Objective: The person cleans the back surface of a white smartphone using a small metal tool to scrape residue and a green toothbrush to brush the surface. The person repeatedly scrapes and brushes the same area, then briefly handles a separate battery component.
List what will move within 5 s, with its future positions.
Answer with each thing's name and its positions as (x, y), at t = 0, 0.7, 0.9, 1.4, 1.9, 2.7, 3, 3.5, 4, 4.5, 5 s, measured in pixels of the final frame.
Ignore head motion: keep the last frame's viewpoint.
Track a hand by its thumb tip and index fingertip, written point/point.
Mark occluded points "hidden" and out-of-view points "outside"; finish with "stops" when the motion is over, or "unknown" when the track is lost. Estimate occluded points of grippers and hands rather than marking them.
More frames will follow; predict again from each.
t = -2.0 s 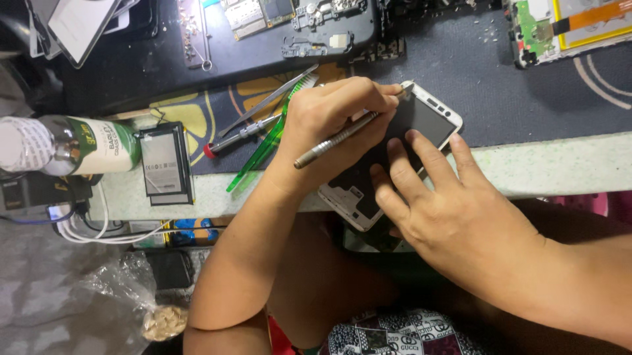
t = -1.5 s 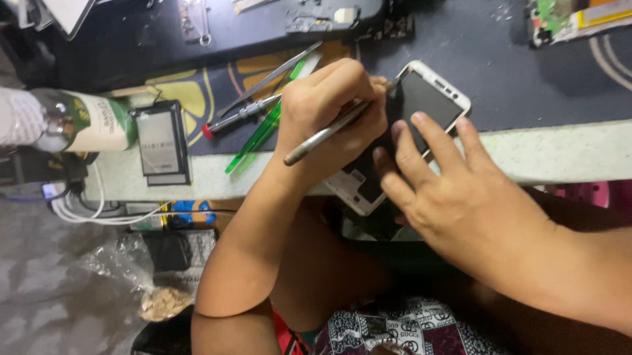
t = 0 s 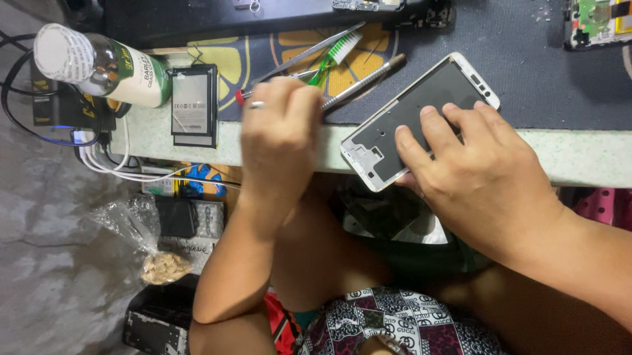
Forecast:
white smartphone frame: (420, 122) (427, 133) (430, 135) (455, 144) (449, 143) (454, 137) (451, 140) (456, 134) (449, 142) (451, 165) (464, 130)
green toothbrush: (311, 81) (406, 107) (414, 101) (421, 101) (275, 170) (268, 159) (415, 118) (293, 144) (283, 147) (315, 171) (432, 280)
left hand: (316, 105)/(315, 99) (367, 113)/(398, 89) (375, 111)/(394, 92) (385, 122)/(407, 106) (252, 208)/(276, 170) (248, 185)/(259, 163) (383, 140)/(400, 123) (268, 184)/(285, 155) (269, 172)/(284, 148) (300, 177)/(301, 176) (418, 210)/(423, 192)
right hand: (408, 180)/(410, 125) (427, 185)/(418, 147) (427, 187)/(420, 149) (446, 185)/(439, 157) (446, 188)/(436, 160) (443, 172)/(445, 147) (439, 179)/(437, 150) (441, 169)/(441, 141) (439, 177)/(439, 153) (424, 178)/(430, 123) (497, 141)/(477, 142)

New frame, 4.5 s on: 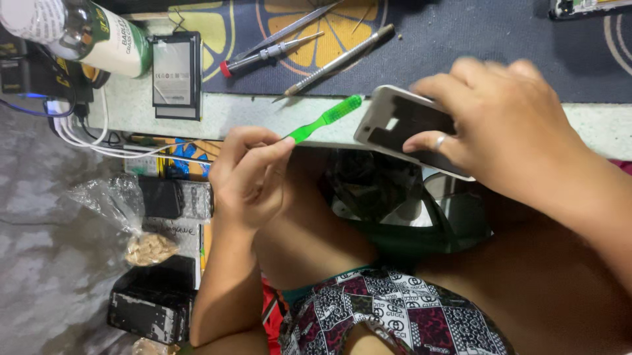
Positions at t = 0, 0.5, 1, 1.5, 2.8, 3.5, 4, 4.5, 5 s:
white smartphone frame: (434, 133) (448, 95) (426, 92) (434, 96) (434, 100) (442, 90) (447, 90) stops
metal scraper knife: (336, 63) (336, 63) (336, 63) (336, 63) (336, 63) (322, 22) (302, 128) (307, 137) (313, 140)
green toothbrush: (299, 136) (413, 241) (384, 174) (369, 152) (317, 40) (322, 30) stops
left hand: (284, 146)/(285, 143) (401, 177)/(406, 154) (354, 140)/(373, 114) (350, 160)/(362, 113) (302, 57)/(307, 30) (327, 55)/(308, 1) (338, 116)/(333, 107) (337, 121)/(332, 112) (345, 118)/(339, 113)
right hand: (409, 147)/(415, 90) (480, 109)/(460, 111) (474, 143)/(450, 111) (461, 131)/(433, 107) (454, 137)/(427, 118) (436, 120)/(419, 92) (448, 119)/(418, 101) (447, 125)/(423, 105) (444, 126)/(423, 106)

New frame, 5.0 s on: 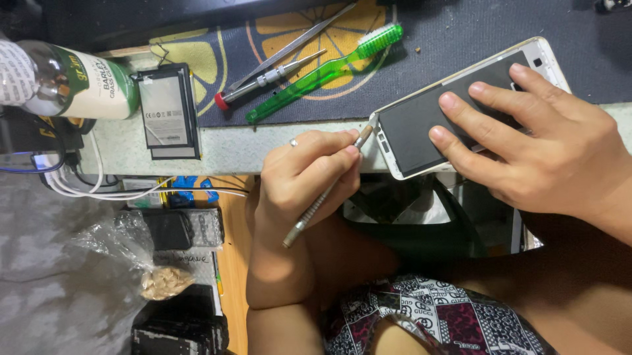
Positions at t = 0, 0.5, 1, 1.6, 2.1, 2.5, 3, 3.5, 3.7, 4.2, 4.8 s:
metal scraper knife: (327, 187) (325, 185) (322, 179) (324, 179) (328, 176) (316, 185) (347, 181) (359, 180) (335, 181) (351, 182) (383, 166)
left hand: (358, 154)/(352, 153) (353, 151)/(349, 150) (354, 154)/(347, 151) (354, 152)/(348, 151) (361, 151)/(354, 142) (346, 159)/(339, 156) (373, 160)/(370, 153) (385, 151)/(381, 148) (367, 147)/(364, 145) (376, 147)/(370, 146) (405, 143)/(399, 136)
right hand: (466, 148)/(441, 129) (466, 151)/(440, 130) (468, 150)/(440, 131) (468, 151)/(439, 129) (466, 154)/(438, 131) (475, 158)/(434, 135) (467, 155)/(431, 139) (466, 157)/(430, 137) (460, 157)/(430, 140) (461, 160)/(430, 142) (474, 162)/(432, 140)

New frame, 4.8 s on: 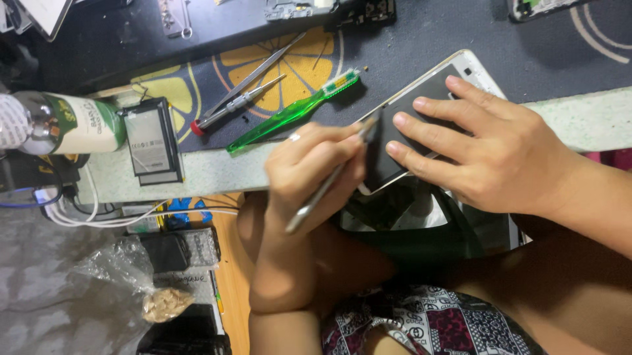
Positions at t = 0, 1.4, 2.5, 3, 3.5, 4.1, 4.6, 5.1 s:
metal scraper knife: (333, 173) (339, 165) (365, 147) (379, 144) (355, 150) (361, 148) (367, 152) (362, 156)
left hand: (364, 149)/(354, 144) (376, 134)/(370, 132) (396, 121)/(387, 119) (403, 122)/(398, 114) (396, 117)/(392, 115) (394, 127)/(390, 122) (400, 125)/(395, 117) (392, 129)/(387, 124)
right hand: (434, 162)/(392, 144) (441, 158)/(398, 143) (438, 161)/(412, 147) (435, 159)/(416, 150) (435, 164)/(408, 148) (433, 166)/(414, 153) (437, 169)/(414, 155) (435, 165)/(410, 151)

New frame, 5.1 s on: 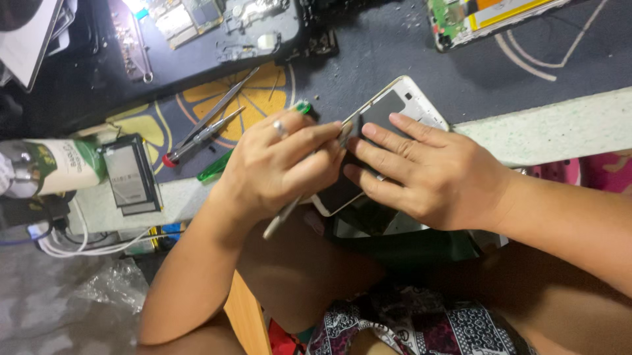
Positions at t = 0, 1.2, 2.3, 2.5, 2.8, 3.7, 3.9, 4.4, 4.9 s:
white smartphone frame: (372, 146) (371, 148) (370, 146) (370, 146) (373, 146) (381, 161) stops
metal scraper knife: (308, 182) (330, 159) (330, 156) (335, 147) (341, 138) (320, 160) (328, 153) (329, 158) (331, 158)
left hand: (337, 152)/(327, 151) (360, 146)/(353, 136) (363, 141)/(356, 135) (359, 129)/(362, 120) (364, 120)/(364, 112) (352, 123)/(345, 124) (355, 127)/(350, 124) (352, 128)/(348, 131) (353, 131)/(350, 132)
right hand: (387, 182)/(362, 169) (384, 186)/(352, 171) (390, 182)/(354, 171) (389, 183)/(353, 170) (393, 187)/(359, 169) (412, 195)/(375, 183) stops

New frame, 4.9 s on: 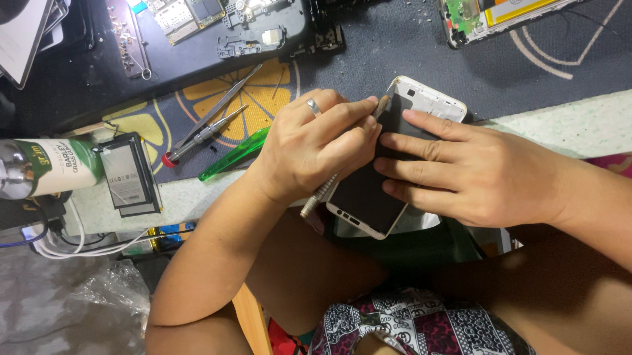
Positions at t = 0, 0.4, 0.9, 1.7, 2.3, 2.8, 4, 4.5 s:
metal scraper knife: (345, 156) (344, 156) (346, 157) (344, 166) (346, 167) (347, 168) (343, 174) (346, 169)
left hand: (368, 128)/(366, 128) (368, 126)/(366, 127) (369, 129)/(366, 127) (366, 139)/(358, 141) (365, 137)/(358, 144) (365, 137)/(357, 144) (363, 140)/(356, 149) (363, 134)/(357, 145)

